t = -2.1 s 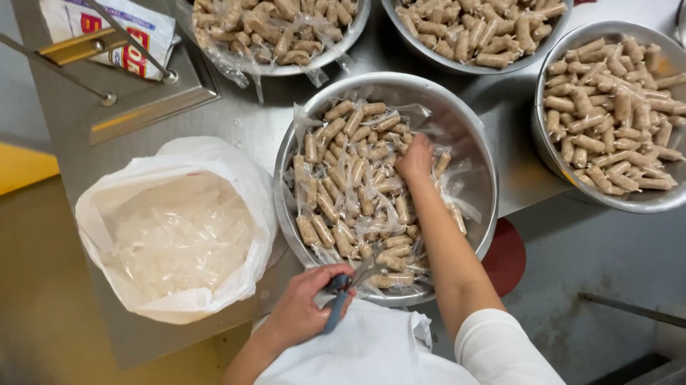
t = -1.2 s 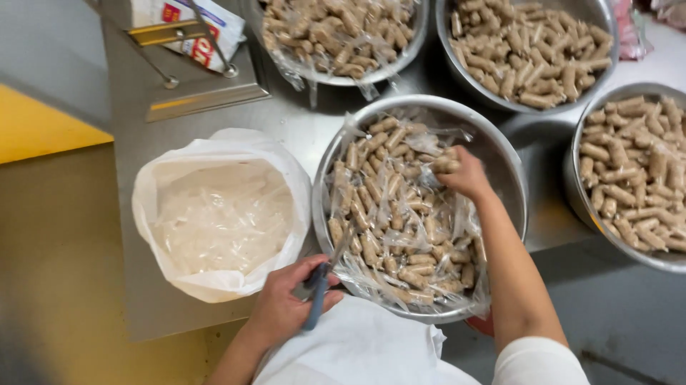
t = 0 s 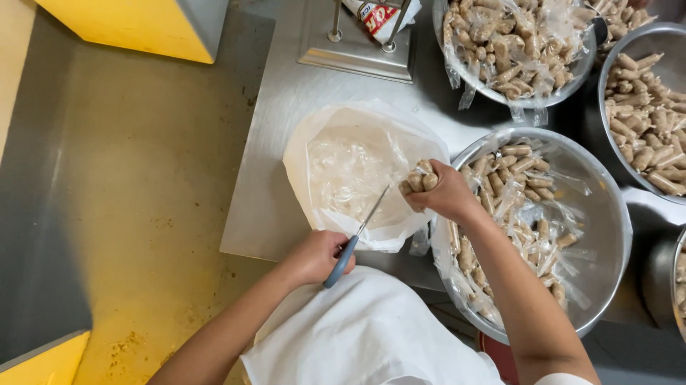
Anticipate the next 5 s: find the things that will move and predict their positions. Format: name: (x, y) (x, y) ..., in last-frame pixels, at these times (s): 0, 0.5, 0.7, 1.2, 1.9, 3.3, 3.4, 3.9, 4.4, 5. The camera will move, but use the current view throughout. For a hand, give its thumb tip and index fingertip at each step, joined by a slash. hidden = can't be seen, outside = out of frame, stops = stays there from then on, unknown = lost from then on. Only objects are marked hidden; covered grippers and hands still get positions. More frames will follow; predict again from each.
blue-handled scissors: (357, 234) (354, 230) (358, 230) (359, 232) (351, 235) (344, 234) (353, 234) (391, 246) (390, 240) (387, 237)
bunch of wrapped tan rolls: (419, 180) (411, 184) (406, 186) (404, 184) (400, 197) (425, 186) (460, 158) (455, 161) (446, 172) (442, 168)
left hand: (355, 263)/(348, 261) (358, 256)/(353, 256) (354, 258)/(349, 253) (354, 265)/(353, 259) (349, 258)/(346, 263) (346, 258)/(345, 260) (356, 263)/(361, 263) (399, 270)/(398, 277) (396, 262)/(396, 273) (394, 263)/(392, 267)
right hand: (406, 203)/(413, 181) (402, 208)/(410, 186) (403, 206)/(408, 187) (408, 199)/(408, 184) (407, 194)/(404, 191) (426, 193)/(418, 170) (434, 162)/(447, 139) (466, 152)/(467, 138) (450, 164)/(456, 153) (449, 161)/(443, 147)

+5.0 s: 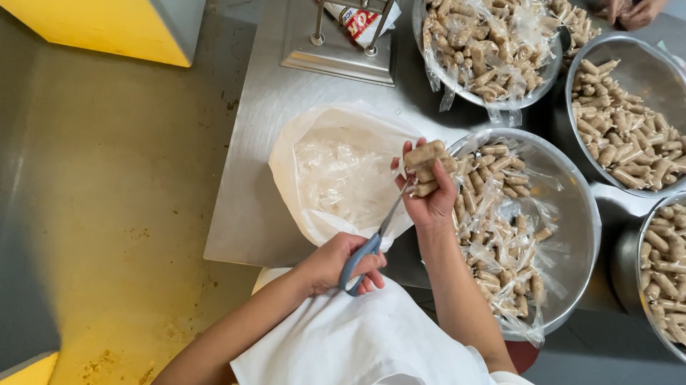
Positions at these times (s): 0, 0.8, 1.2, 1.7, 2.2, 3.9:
blue-handled scissors: (378, 235) (373, 227) (374, 241) (367, 234) (360, 224) (375, 175)
left hand: (386, 261)/(383, 264) (383, 247)/(382, 254) (380, 262)/(382, 273) (373, 257)/(378, 266) (372, 244)/(370, 248) (388, 192)/(375, 179)
right hand: (436, 160)/(429, 146) (431, 178)/(428, 148) (434, 171)/(435, 144) (426, 174)/(427, 146) (429, 175)/(423, 147) outside

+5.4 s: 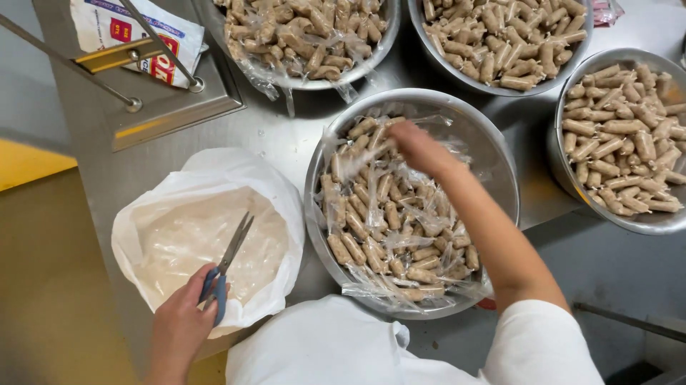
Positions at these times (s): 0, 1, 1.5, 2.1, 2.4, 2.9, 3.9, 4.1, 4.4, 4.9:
blue-handled scissors: (221, 272) (237, 263) (238, 265) (221, 274) (221, 279) (233, 308) (214, 324) (205, 324) (209, 322) (215, 325)
bunch of wrapped tan rolls: hidden (392, 134) (382, 152) (394, 184) (418, 181) (283, 229) (257, 235) (256, 237) (247, 245) (242, 253)
left hand: (224, 290)/(215, 270) (230, 281)/(229, 261) (225, 284)/(228, 264) (224, 299)/(214, 267) (238, 309)/(215, 283) (237, 345)/(234, 328) (214, 366)/(221, 354) (210, 362)/(216, 354) (214, 359)/(221, 350) (220, 365)/(227, 354)
right hand: (394, 142)/(386, 141) (398, 141)/(392, 125) (384, 164)/(379, 155) (389, 199)/(397, 179) (407, 198)/(423, 167) (281, 258)/(269, 210) (267, 251)/(248, 221) (267, 233)/(246, 216) (258, 235)/(230, 225) (250, 239)/(224, 234)

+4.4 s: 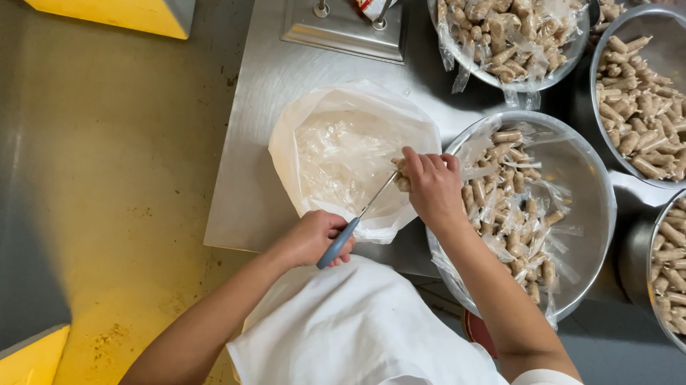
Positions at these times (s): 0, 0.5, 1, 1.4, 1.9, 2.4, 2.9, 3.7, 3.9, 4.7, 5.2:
blue-handled scissors: (357, 219) (357, 225) (364, 229) (396, 236) (395, 231) (386, 230) (383, 228) (373, 228) (365, 227) (357, 223) (350, 220)
bunch of wrapped tan rolls: (404, 175) (406, 178) (461, 146) (463, 141) (457, 150) (453, 155) (449, 155) (428, 158) (427, 158) (410, 166) (513, 169)
left hand: (352, 251)/(352, 248) (351, 259)/(351, 254) (370, 259)/(375, 261) (401, 263)/(401, 271) (399, 256)/(402, 265) (396, 252)/(395, 263) (388, 257)/(387, 258) (380, 250)/(382, 260) (373, 251)/(373, 257) (362, 251)/(353, 243) (361, 240)/(357, 246)
right hand: (415, 172)/(406, 151) (416, 171)/(407, 155) (443, 154)/(447, 128) (458, 133)/(456, 119) (452, 144)/(452, 131) (448, 149)/(447, 137) (452, 148)/(445, 141) (424, 149)/(420, 143) (433, 148)/(425, 146) (423, 152)/(415, 155) (515, 175)/(524, 173)

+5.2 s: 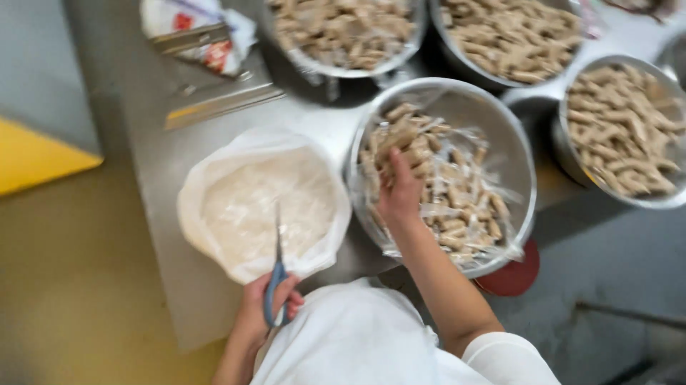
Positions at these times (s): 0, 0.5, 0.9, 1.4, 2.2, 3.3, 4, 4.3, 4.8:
blue-handled scissors: (279, 264) (311, 236) (336, 215) (308, 232) (292, 237) (290, 235) (320, 240) (300, 250) (287, 261)
bunch of wrapped tan rolls: hidden hidden hidden (419, 136) (409, 132) (451, 127) (369, 161) (334, 190) (312, 205)
right hand: (397, 153)/(406, 145) (626, 140)/(614, 153) (450, 146)/(449, 142) (420, 146)/(419, 143) (412, 142)/(402, 125) (447, 142)/(460, 123) (363, 184)/(362, 147) (335, 216)/(324, 180) (324, 218)/(308, 193)

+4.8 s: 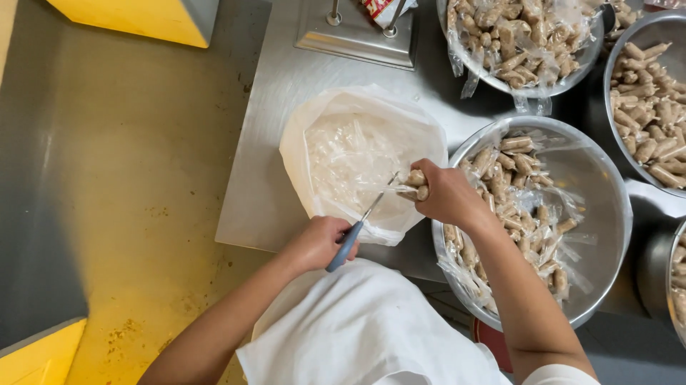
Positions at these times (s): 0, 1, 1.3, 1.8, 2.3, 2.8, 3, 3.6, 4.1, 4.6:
blue-handled scissors: (360, 222) (348, 234) (359, 232) (348, 226) (392, 237) (390, 234) (387, 227) (387, 227) (374, 218) (376, 220)
bunch of wrapped tan rolls: (414, 185) (402, 179) (402, 181) (410, 189) (460, 143) (451, 152) (444, 157) (439, 164) stops
left hand: (359, 252)/(352, 247) (353, 255)/(350, 261) (361, 259)/(359, 260) (352, 248)/(351, 253) (398, 263)/(397, 269) (396, 258)/(394, 265) (394, 251)/(391, 262) (392, 250)/(393, 259) (383, 241)/(384, 249) (384, 243)/(383, 248)
right hand: (419, 203)/(414, 172) (411, 173)/(407, 168) (408, 172)/(402, 165) (412, 179)/(400, 168) (461, 136)/(456, 122) (448, 148)/(445, 134) (440, 153)/(438, 139) (439, 157)/(435, 143) (432, 157)/(438, 143) (428, 158)/(436, 147)

